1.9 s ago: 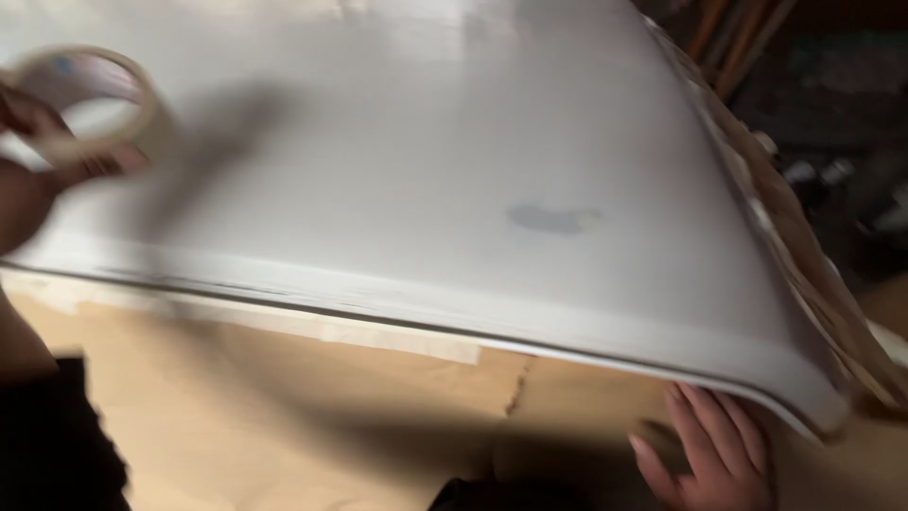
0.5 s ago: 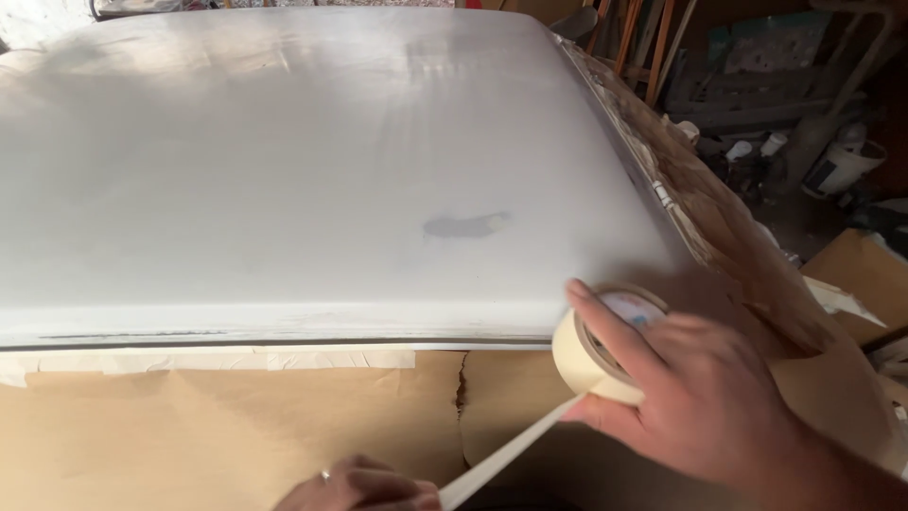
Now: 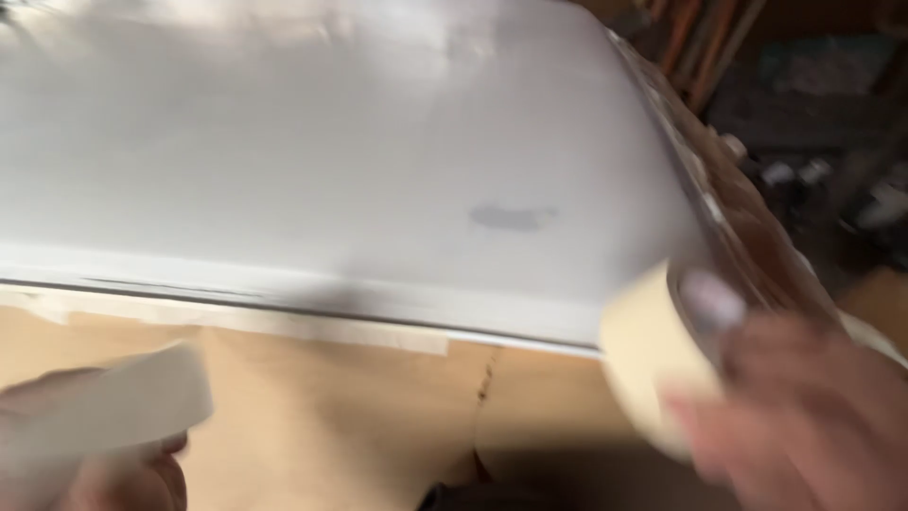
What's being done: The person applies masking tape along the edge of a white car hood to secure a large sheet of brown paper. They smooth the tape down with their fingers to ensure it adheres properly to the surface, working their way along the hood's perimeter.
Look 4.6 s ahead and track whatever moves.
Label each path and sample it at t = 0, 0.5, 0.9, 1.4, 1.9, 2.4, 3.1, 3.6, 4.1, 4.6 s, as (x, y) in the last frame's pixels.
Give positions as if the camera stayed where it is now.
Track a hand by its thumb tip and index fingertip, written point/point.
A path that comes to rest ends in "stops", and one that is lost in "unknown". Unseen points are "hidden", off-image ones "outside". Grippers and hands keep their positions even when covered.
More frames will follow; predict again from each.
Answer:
roll of cream masking tape: (672, 355) (591, 184) stops
strip of masking tape: (111, 406) (457, 472) (503, 418) (526, 425) (422, 479) (458, 476) (601, 459) (603, 471) (598, 456) (597, 443)
left hand: (143, 403)/(141, 397) (474, 474)/(378, 452) (452, 430)/(431, 405) (459, 430)/(452, 415) (409, 448)/(386, 440) (453, 448)/(436, 431) (624, 437)/(606, 381) (628, 452)/(614, 385) (617, 448)/(612, 375) (613, 442)/(613, 372)
right hand: (653, 404)/(644, 383) (530, 339)/(549, 292) (557, 434)/(563, 414) (589, 440)/(604, 420) (579, 429)/(615, 381) (608, 422)/(624, 378) (682, 387)/(695, 371) (671, 371)/(684, 371) (676, 376)/(690, 378) (689, 388)/(715, 391)

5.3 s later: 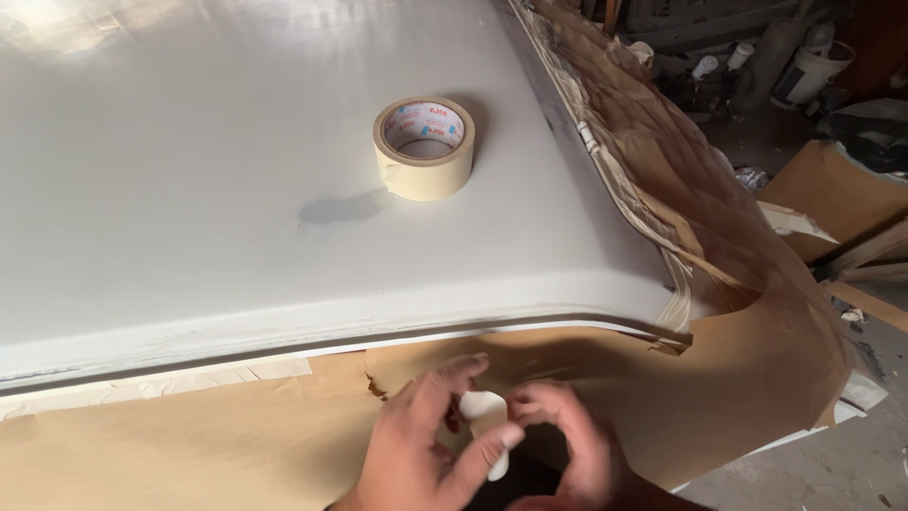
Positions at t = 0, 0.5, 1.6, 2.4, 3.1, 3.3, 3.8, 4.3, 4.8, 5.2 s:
strip of masking tape: (487, 422) (496, 426) (518, 378) (523, 361) (530, 366) (531, 371) (525, 366) (524, 368) (526, 354) (527, 360)
left hand: (506, 432)/(480, 364) (462, 420)/(450, 380) (477, 403)/(468, 372) (477, 416)/(467, 368) (482, 417)/(473, 373) (480, 407)/(470, 374) (478, 399)/(470, 374) (482, 403)/(470, 379) (478, 360)/(451, 351) (476, 357)/(448, 356)
right hand: (513, 495)/(523, 390) (554, 440)/(526, 385) (563, 384)/(578, 381) (571, 369)/(578, 358) (582, 376)/(585, 364) (578, 379)/(589, 368) (572, 370)/(588, 361) (573, 366)/(590, 358) (575, 352)/(599, 350) (576, 347)/(596, 350)

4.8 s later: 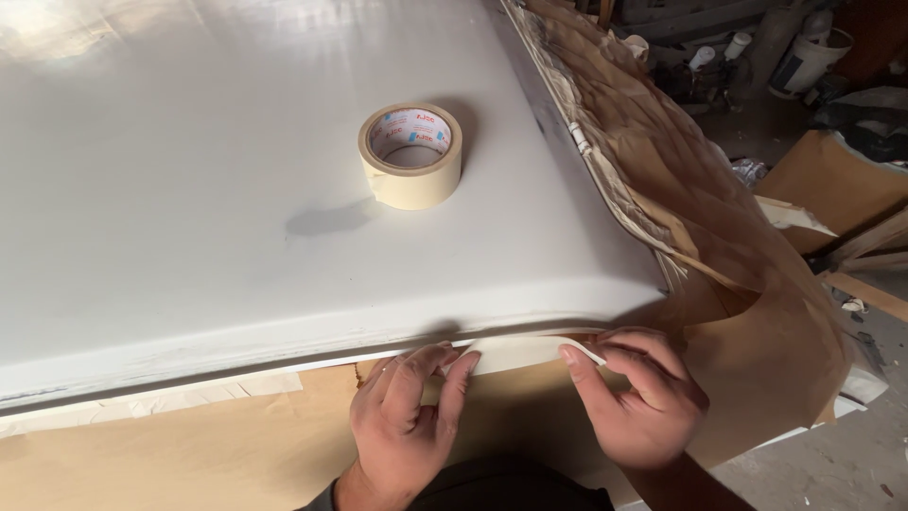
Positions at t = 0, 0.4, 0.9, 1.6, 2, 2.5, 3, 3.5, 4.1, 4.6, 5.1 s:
left hand: (470, 358)/(441, 349) (468, 355)/(439, 354) (463, 351)/(439, 354) (462, 351)/(435, 357) (457, 350)/(425, 366) (512, 404)/(490, 358) (534, 415)/(523, 352) (512, 403)/(489, 382) (497, 398)/(474, 396) (491, 397)/(468, 396) (481, 396)/(461, 396)
right hand: (568, 350)/(591, 347) (569, 345)/(589, 347) (566, 336)/(589, 346) (566, 335)/(587, 349) (568, 335)/(588, 347) (570, 335)/(589, 349) (573, 332)/(590, 346) (577, 340)/(594, 351) (580, 365)/(596, 370) (581, 341)/(601, 360) (584, 354)/(603, 367)

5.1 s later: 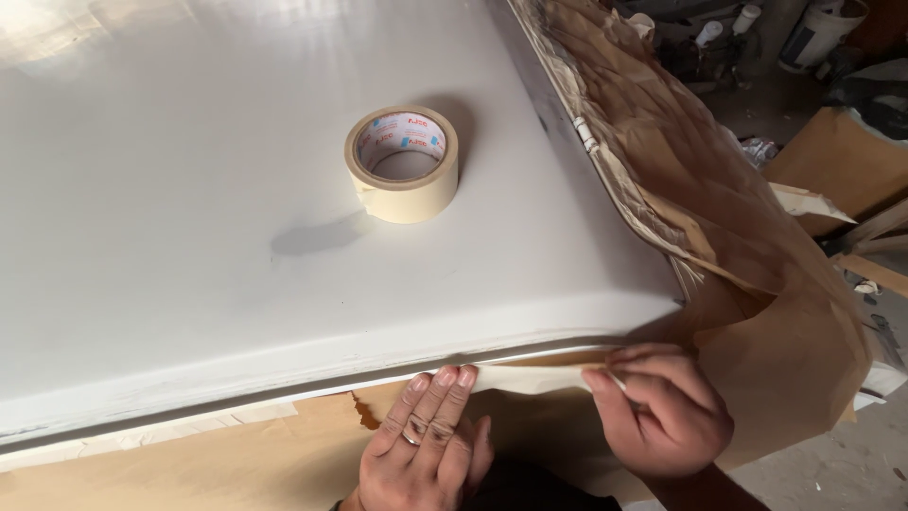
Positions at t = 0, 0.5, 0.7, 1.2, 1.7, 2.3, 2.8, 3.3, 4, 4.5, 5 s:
strip of masking tape: (519, 378) (515, 365) (520, 371) (526, 367) (524, 369) (513, 368) (512, 366) (506, 368) (504, 372) (503, 372) (497, 366)
left hand: (480, 413)/(459, 414) (485, 415)/(462, 415) (496, 416)/(468, 422) (507, 411)/(480, 417) (532, 401)/(518, 390) (543, 394)/(526, 396) (548, 396)/(540, 373) (555, 393)/(545, 366) (548, 384)/(544, 353) (553, 383)/(552, 346) (552, 377)/(557, 333)
right hand: (586, 367)/(606, 380) (578, 345)/(606, 370) (577, 350)/(603, 373) (578, 344)/(606, 369) (578, 347)/(601, 371) (588, 342)/(601, 354) (591, 347)/(594, 349) (584, 343)/(589, 349) (590, 350)/(587, 346) (589, 344)/(587, 343) (652, 359)/(674, 399)

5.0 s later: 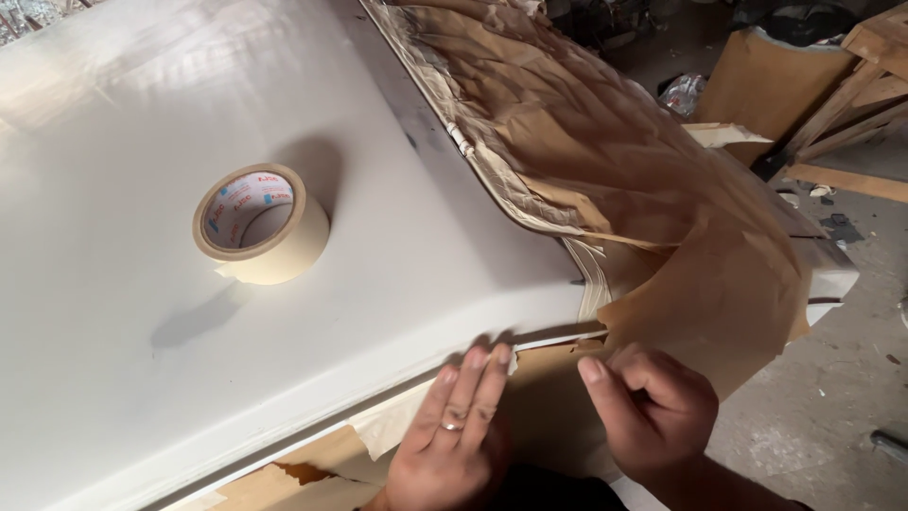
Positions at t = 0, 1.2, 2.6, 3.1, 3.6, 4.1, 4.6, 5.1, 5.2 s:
roll of cream masking tape: (261, 223) (261, 223) (261, 223) (261, 223) (261, 223) (259, 209) outside outside outside
strip of masking tape: (430, 400) (421, 403) (426, 397) (384, 398) stops
left hand: (489, 399)/(486, 354) (488, 483)/(445, 497) (451, 437)/(437, 395) (405, 457)/(379, 418) outside/(310, 503) outside/(238, 508) outside outside outside
right hand: (587, 360)/(614, 398) (524, 353)/(521, 337) (459, 438)/(456, 388) (468, 426)/(467, 393) (440, 423)/(433, 419) (304, 248)/(259, 216) outside outside outside

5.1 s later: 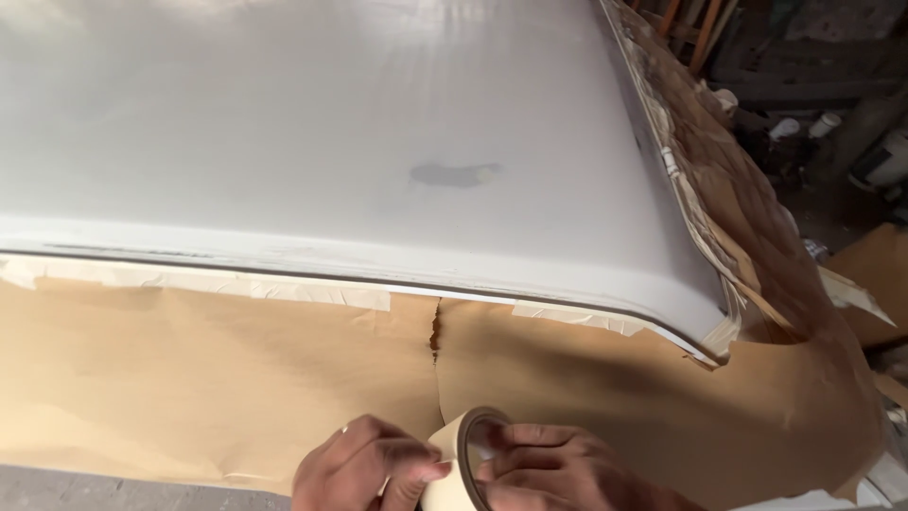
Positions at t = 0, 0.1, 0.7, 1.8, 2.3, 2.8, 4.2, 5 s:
roll of cream masking tape: (465, 463) (483, 453) (506, 424) (572, 164) stops
strip of masking tape: hidden hidden (351, 494) (457, 369) (492, 339) (487, 326) stops
left hand: (436, 454)/(429, 456) (417, 464)/(412, 467) (259, 445)/(253, 447) (486, 383)/(411, 349) (426, 329)/(422, 319) (429, 324)/(391, 300) (426, 317)/(398, 307) (427, 317)/(404, 314)
right hand: (502, 509)/(501, 490) (504, 491)/(501, 442) (494, 462)/(496, 454) (500, 412)/(510, 383) (547, 340)/(558, 330) (550, 324)/(562, 324) stops

